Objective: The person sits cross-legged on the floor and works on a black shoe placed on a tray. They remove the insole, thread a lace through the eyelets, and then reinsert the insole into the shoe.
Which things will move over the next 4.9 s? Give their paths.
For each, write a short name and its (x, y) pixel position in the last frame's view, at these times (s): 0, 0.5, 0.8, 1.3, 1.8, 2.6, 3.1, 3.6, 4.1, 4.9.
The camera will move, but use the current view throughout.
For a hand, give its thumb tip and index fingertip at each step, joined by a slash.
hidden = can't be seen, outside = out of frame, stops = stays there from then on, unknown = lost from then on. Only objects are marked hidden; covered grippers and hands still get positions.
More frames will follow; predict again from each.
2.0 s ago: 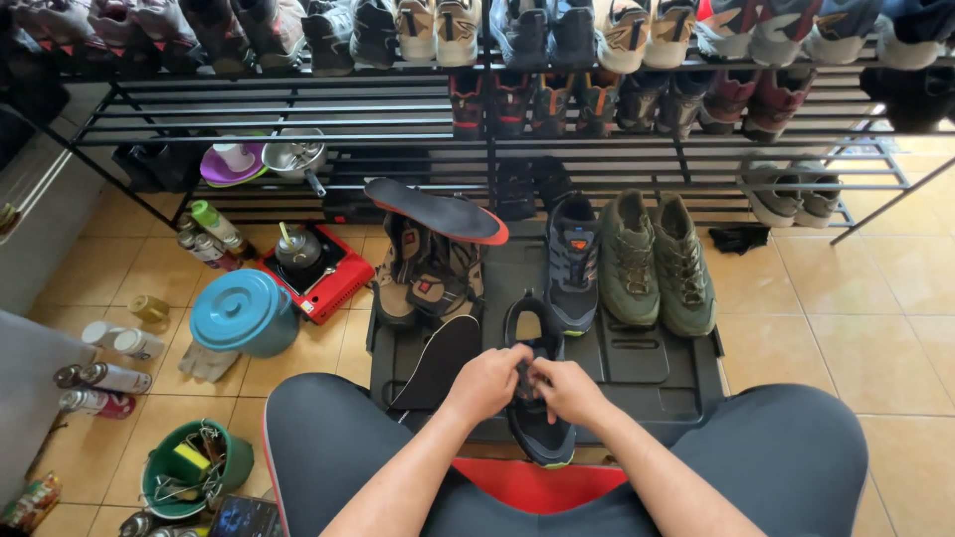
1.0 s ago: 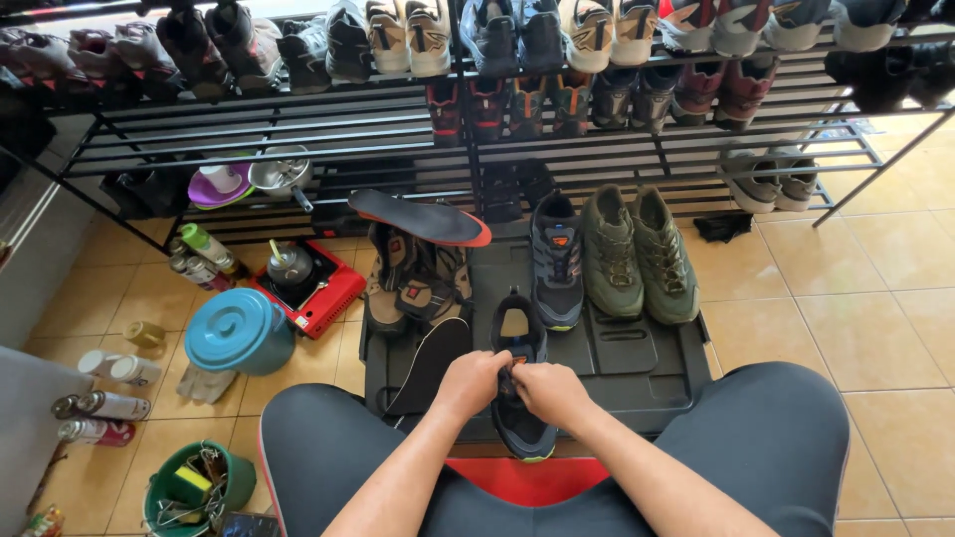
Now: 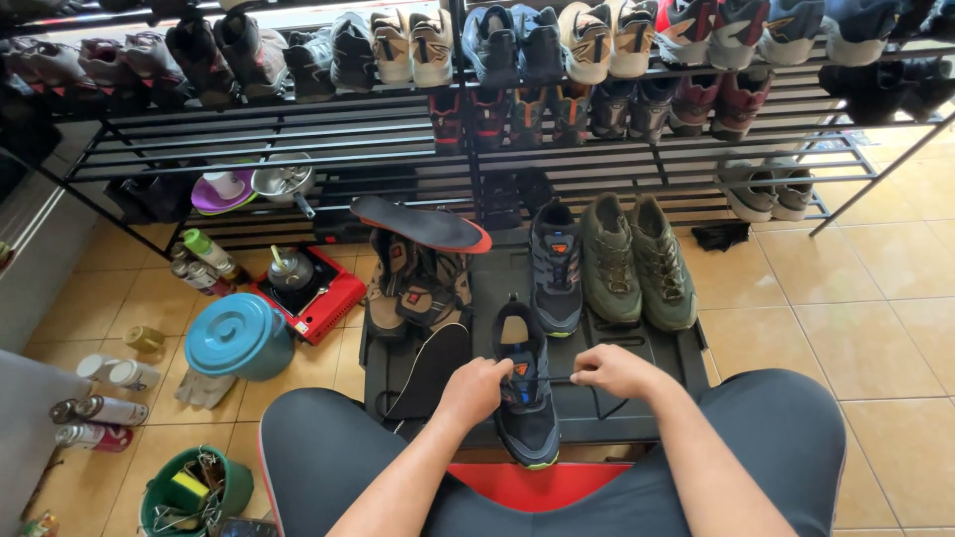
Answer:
black shoelace: (564, 380) (579, 388) (555, 392) (576, 379) (562, 359) (556, 350) (552, 347) (547, 364) (548, 366) (538, 382)
left hand: (495, 378)/(504, 381) (541, 386)/(526, 379) (534, 386)/(534, 380) (518, 358)/(529, 364) (531, 358)/(531, 355) (555, 354)/(557, 339) (544, 344)/(543, 336) (535, 365)/(534, 361) stops
right hand: (578, 377)/(580, 382) (566, 363)/(570, 328) (559, 400)/(557, 399) (616, 390)/(614, 386) (574, 365)/(576, 361) (561, 360)/(547, 332) (562, 347)/(561, 347) (558, 360)/(560, 363) (557, 360)/(557, 366) (557, 348)/(538, 328)

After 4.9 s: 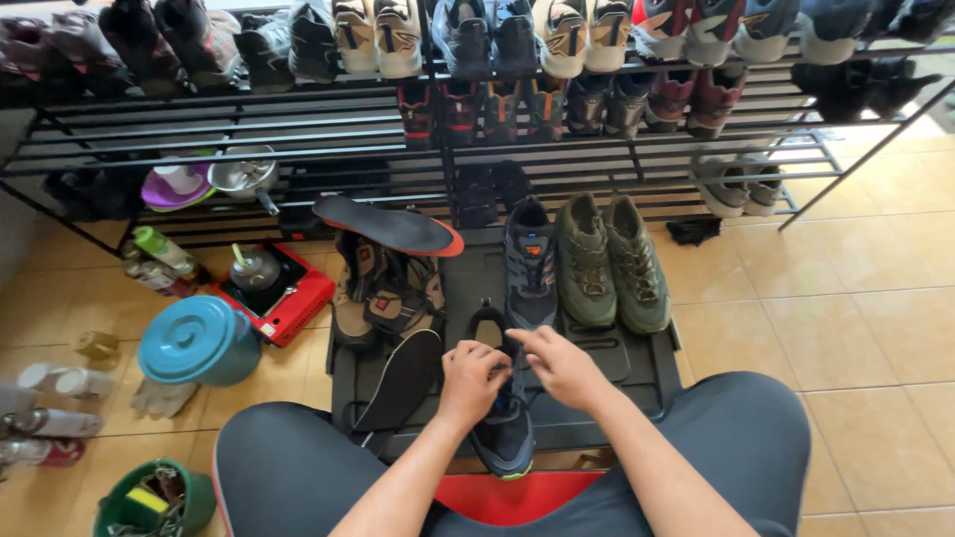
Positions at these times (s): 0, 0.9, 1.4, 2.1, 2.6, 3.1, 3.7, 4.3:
black sneaker with lime-green sole trim: (498, 395) (496, 395) (492, 395) (488, 395) (487, 394) (491, 396) (493, 397) (478, 392)
black shoelace: (510, 389) (383, 364) (461, 360) (467, 360) (473, 345) (471, 384) hidden hidden
left hand: (510, 372)/(506, 368) (345, 321)/(344, 321) (457, 362)/(457, 356) (463, 361)/(461, 357) (450, 358)/(466, 348) (466, 370)/(468, 366) (506, 388)/(463, 358) (496, 424)/(469, 335)
right hand: (530, 356)/(510, 335) (530, 365)/(527, 359) (491, 369)/(501, 364) (474, 360)/(476, 359) (487, 333)/(484, 335) (452, 374)/(448, 386) (491, 366)/(490, 348) (487, 363)/(514, 363)

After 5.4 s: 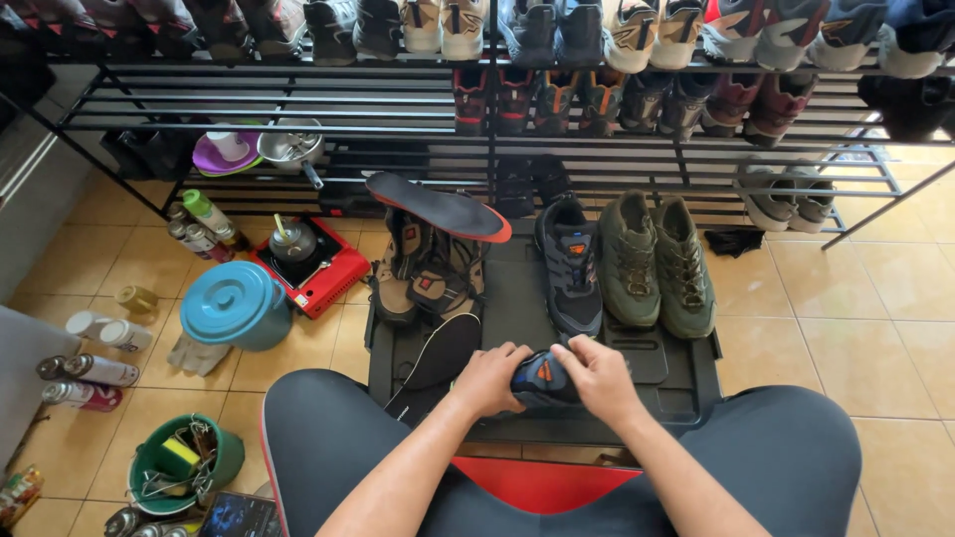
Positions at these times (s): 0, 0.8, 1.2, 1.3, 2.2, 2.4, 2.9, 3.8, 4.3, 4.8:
black insole with pale edge: (437, 362) (437, 362) (448, 346) (441, 304) (612, 342) (631, 355) (667, 371) (629, 402) (603, 383) (595, 382)
left hand: (519, 411)/(529, 361) (525, 411)/(531, 346) (436, 345)/(432, 338) (431, 309)/(426, 303) (557, 361)/(537, 293) (574, 374)/(568, 309) (570, 384)/(535, 340) (541, 368)/(524, 387) stops
right hand: (556, 348)/(565, 364) (564, 344)/(564, 362) (604, 336)/(600, 341) (601, 336)/(595, 336) (602, 368)/(595, 306) (613, 374)/(597, 321) (627, 381)/(625, 335) (586, 409)/(580, 388) (568, 404)/(568, 388) (602, 401)/(579, 383)

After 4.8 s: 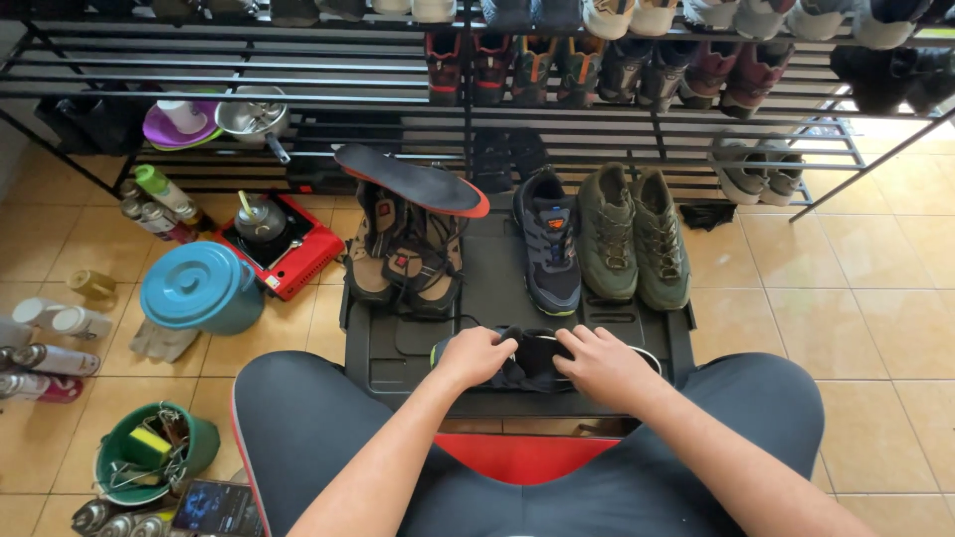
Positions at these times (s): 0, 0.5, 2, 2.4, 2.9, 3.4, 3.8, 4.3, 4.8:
black insole with pale edge: (575, 358) (562, 358) (556, 356) (557, 356) (552, 354) (549, 358) stops
right hand: (581, 376)/(558, 359) (575, 376)/(567, 370) (576, 370)/(574, 352) (574, 360)/(586, 351) (566, 352)/(571, 348) (569, 367)/(578, 354) (562, 365)/(557, 348) (566, 345)/(566, 344) (570, 340)/(570, 339)

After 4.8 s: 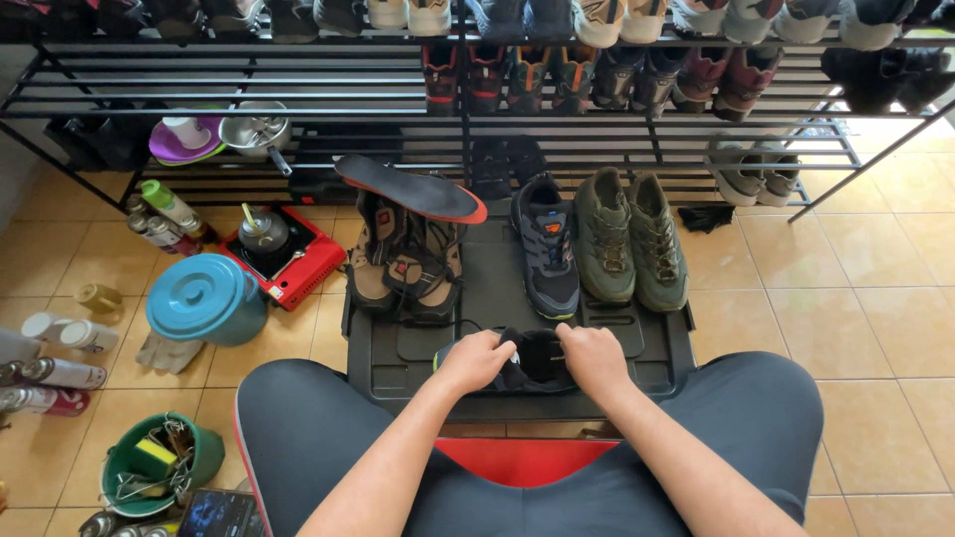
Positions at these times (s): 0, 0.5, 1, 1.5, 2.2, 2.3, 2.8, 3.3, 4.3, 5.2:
black insole with pale edge: (542, 359) (537, 358) (539, 355) (541, 354) (544, 327) (539, 326) hidden hidden hidden hidden
left hand: (513, 344)/(509, 354) (515, 344)/(511, 356) (517, 345)/(511, 348) (514, 341)/(509, 342) (517, 360)/(522, 289) (526, 374)/(527, 298) (523, 377)/(521, 306) (508, 364)/(505, 337) (505, 355)/(499, 325) (497, 355)/(489, 322)
right hand: (568, 343)/(567, 342) (563, 359)/(563, 370) (556, 376)/(557, 385) (564, 398)/(559, 381) (563, 360)/(563, 366) (556, 345)/(559, 354) (560, 347)/(533, 334) (542, 360)/(530, 335) (532, 335)/(546, 332) (495, 320)/(506, 313)

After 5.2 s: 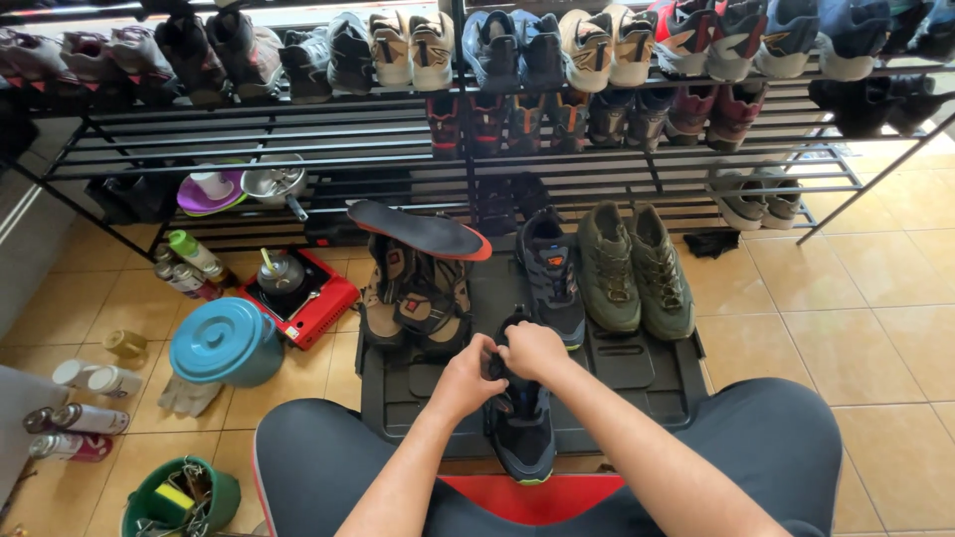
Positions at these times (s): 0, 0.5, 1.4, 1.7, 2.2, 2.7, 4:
black shoelace: hidden hidden (515, 389) (528, 365) (543, 330) (501, 385) (465, 350)
left hand: (504, 386)/(495, 353) (506, 387)/(495, 353) (523, 372)/(533, 368) (519, 383)/(512, 350) (517, 389)/(506, 339) (498, 378)/(486, 366) (350, 307)/(350, 292)
right hand: (501, 351)/(513, 344) (505, 340)/(515, 318) (509, 379)/(510, 380) (540, 343)/(528, 352) (564, 321)/(546, 324) (530, 405)/(524, 397) (539, 384)/(539, 395)

